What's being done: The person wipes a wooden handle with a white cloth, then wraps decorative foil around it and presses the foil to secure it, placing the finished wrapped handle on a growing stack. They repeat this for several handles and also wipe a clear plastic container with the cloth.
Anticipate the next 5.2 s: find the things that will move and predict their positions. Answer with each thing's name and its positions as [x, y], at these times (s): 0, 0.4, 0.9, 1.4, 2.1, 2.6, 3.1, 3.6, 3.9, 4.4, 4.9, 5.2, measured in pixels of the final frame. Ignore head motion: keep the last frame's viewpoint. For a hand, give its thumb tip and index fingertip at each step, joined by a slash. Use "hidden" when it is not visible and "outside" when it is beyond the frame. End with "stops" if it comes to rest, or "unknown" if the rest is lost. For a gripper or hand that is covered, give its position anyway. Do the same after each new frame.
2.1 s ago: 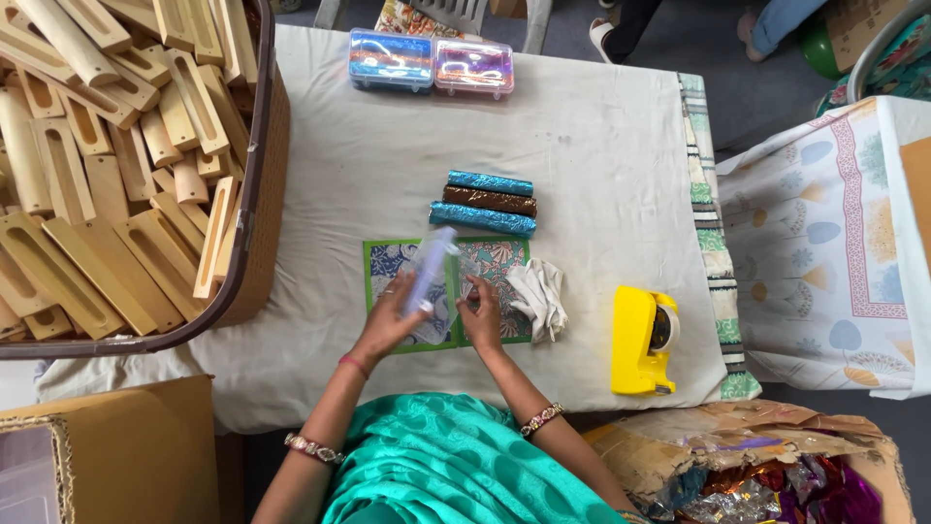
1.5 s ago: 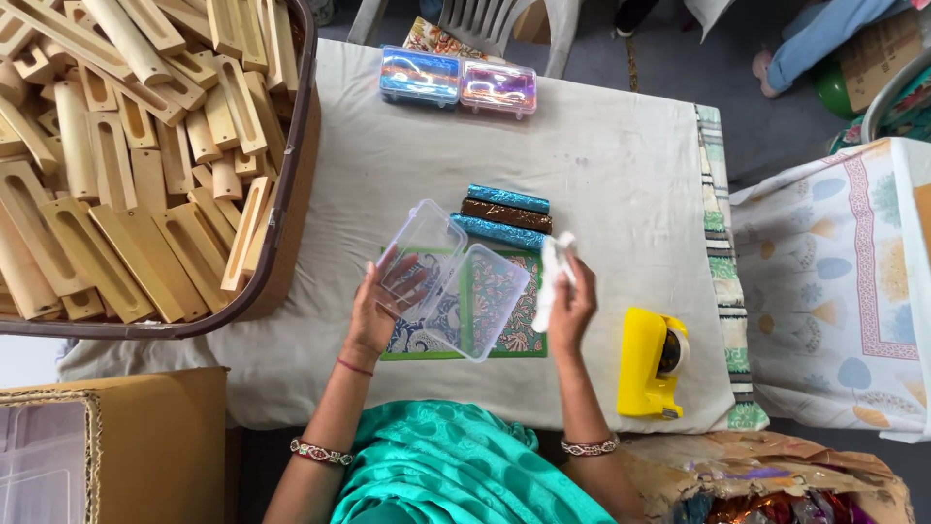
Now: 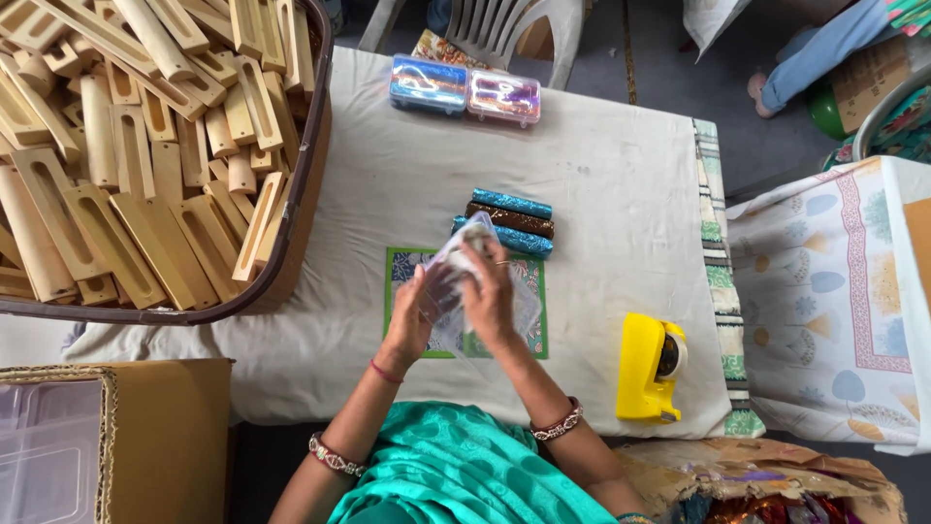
clear plastic hinged box: [473, 284] [453, 289] [443, 296] [446, 259] [462, 255] [500, 274] [448, 275] [459, 260] [442, 251] [468, 259] [435, 239] [439, 262]
white cloth: [467, 255] [464, 300] [482, 291] [470, 287] [437, 341] [487, 295] [472, 284] [471, 321] [468, 289] [448, 317] [457, 325] [513, 296]
left hand: [412, 267]/[446, 257] [418, 264]/[436, 255] [429, 307]/[435, 303] [423, 275]/[441, 277] [418, 262]/[446, 263] [476, 286]/[457, 306] [431, 254]/[437, 272] [439, 270]/[448, 281] [395, 264]/[429, 266] [444, 264]/[447, 271] [414, 246]/[429, 254] [381, 256]/[409, 259]
right hand: [465, 281]/[461, 251] [474, 322]/[458, 301] [486, 312]/[477, 293] [466, 306]/[453, 283] [444, 333]/[432, 304] [475, 313]/[471, 292] [483, 307]/[469, 291] [477, 318]/[468, 295] [474, 297]/[474, 254] [458, 333]/[438, 314] [473, 345]/[455, 326] [514, 301]/[526, 266]

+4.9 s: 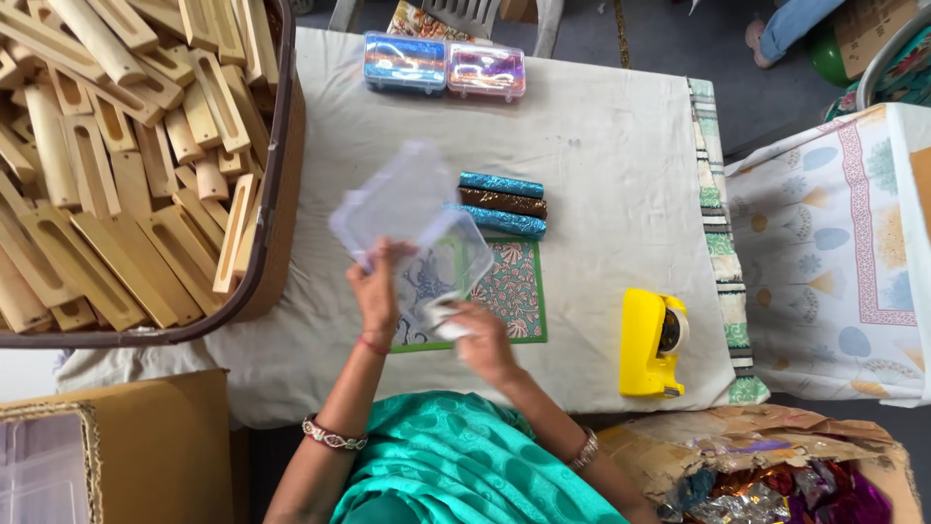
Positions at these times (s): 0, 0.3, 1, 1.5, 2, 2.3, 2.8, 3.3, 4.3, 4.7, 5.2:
clear plastic hinged box: [415, 233] [425, 253] [410, 248] [449, 273] [475, 264] [453, 266] [433, 266] [443, 269] [444, 269] [465, 302] [463, 301]
white cloth: [445, 319] [500, 286] [463, 329] [508, 274] [460, 319] [508, 269] [516, 268] [481, 262] [509, 242] [565, 297] [485, 267]
left hand: [393, 242]/[410, 248] [365, 252]/[394, 252] [360, 258]/[389, 258] [407, 257]/[426, 270] [426, 246]/[450, 239] [417, 254]/[436, 254] [393, 259]/[419, 261] [438, 300]/[444, 280] [435, 298]/[446, 283] [430, 297]/[434, 264] [447, 345]/[411, 284]
right hand: [463, 337]/[443, 319] [501, 290]/[512, 253] [486, 329]/[477, 302] [530, 256]/[513, 238] [484, 276]/[457, 256] [537, 252]/[512, 239] [521, 266]/[521, 254] [485, 283]/[485, 278] [499, 275]/[498, 258] [571, 291]/[577, 275] [474, 284]/[472, 265]

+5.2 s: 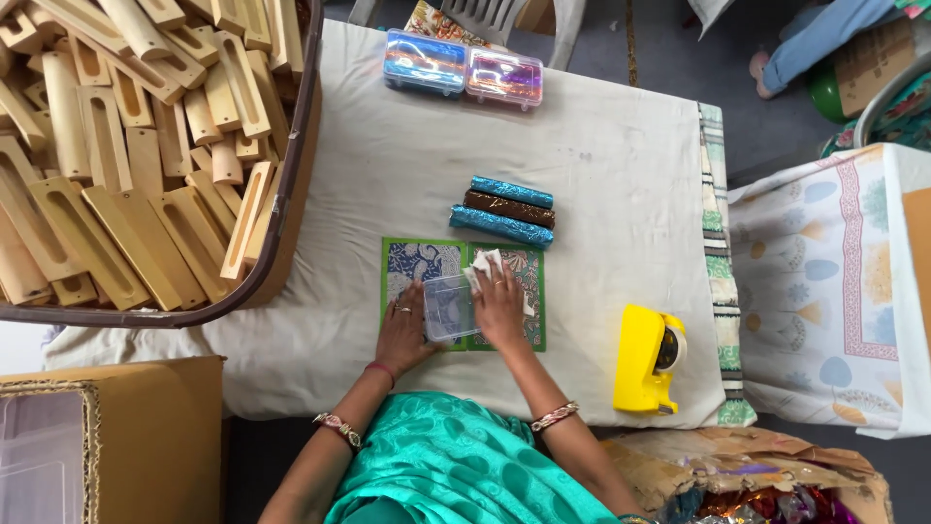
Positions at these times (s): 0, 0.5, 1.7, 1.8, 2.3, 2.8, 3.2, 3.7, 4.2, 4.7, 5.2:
clear plastic hinged box: [467, 303] [464, 303] [472, 286] [472, 286] [468, 285] [468, 288] [468, 290] [470, 291] [482, 294] [459, 294] [468, 281]
white cloth: [492, 271] [444, 315] [451, 276] [450, 289] [480, 276] [500, 283] [464, 295] [544, 306] [543, 312] [559, 294] [469, 265]
left hand: [447, 346]/[416, 283] [437, 338]/[416, 284] [445, 315]/[424, 252] [446, 318]/[425, 252] [448, 329]/[423, 254] [447, 330]/[422, 256] [445, 328]/[422, 255] [436, 330]/[455, 262] [457, 312]/[445, 271] [398, 252]/[429, 250] [411, 255]/[447, 239]
right hand: [479, 287]/[479, 268] [440, 342]/[436, 324] [447, 297]/[437, 273] [450, 311]/[438, 293] [475, 290]/[461, 271] [502, 301]/[494, 285] [474, 314]/[462, 300] [491, 327]/[523, 288] [490, 328]/[512, 295] [567, 299]/[578, 274] [462, 292]/[448, 265]

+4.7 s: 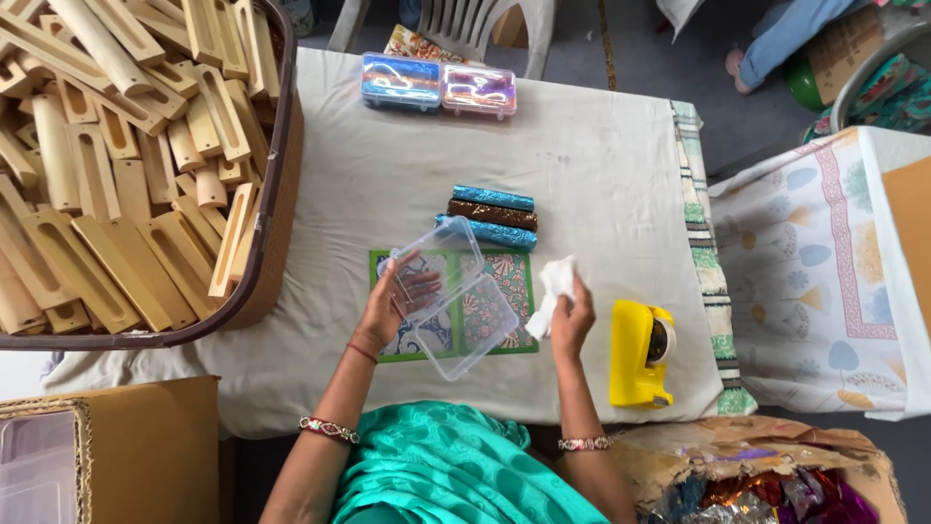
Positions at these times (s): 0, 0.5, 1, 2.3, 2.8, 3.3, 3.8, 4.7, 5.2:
white cloth: [553, 293] [459, 267] [475, 277] [456, 295] [542, 326] [433, 306] [482, 300] [462, 318] [498, 305]
left hand: [390, 259]/[421, 256] [401, 261]/[436, 244] [402, 264]/[437, 246] [410, 264]/[438, 252] [437, 372]/[456, 320] [446, 349]/[413, 294] [444, 350]/[410, 288] [442, 352]/[410, 288] [429, 316]/[393, 290]
right hand: [561, 297]/[570, 272] [453, 295]/[438, 268] [476, 284]/[476, 253] [466, 311]/[452, 289] [550, 321]/[547, 306] [446, 330]/[440, 301] [490, 322]/[485, 298] [482, 336]/[461, 316] [495, 308]/[499, 297]

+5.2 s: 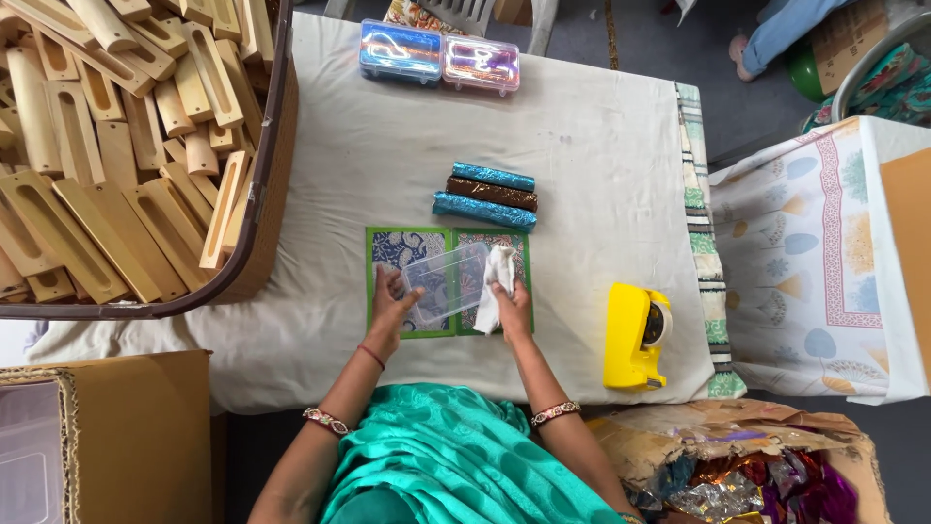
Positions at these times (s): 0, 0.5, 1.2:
white cloth: [496, 284] [429, 291] [487, 265]
left hand: [427, 293]/[390, 266] [444, 311]/[435, 280] [427, 306]/[411, 281]
right hand: [493, 287]/[497, 275] [467, 303]/[456, 285] [491, 266]/[480, 258]

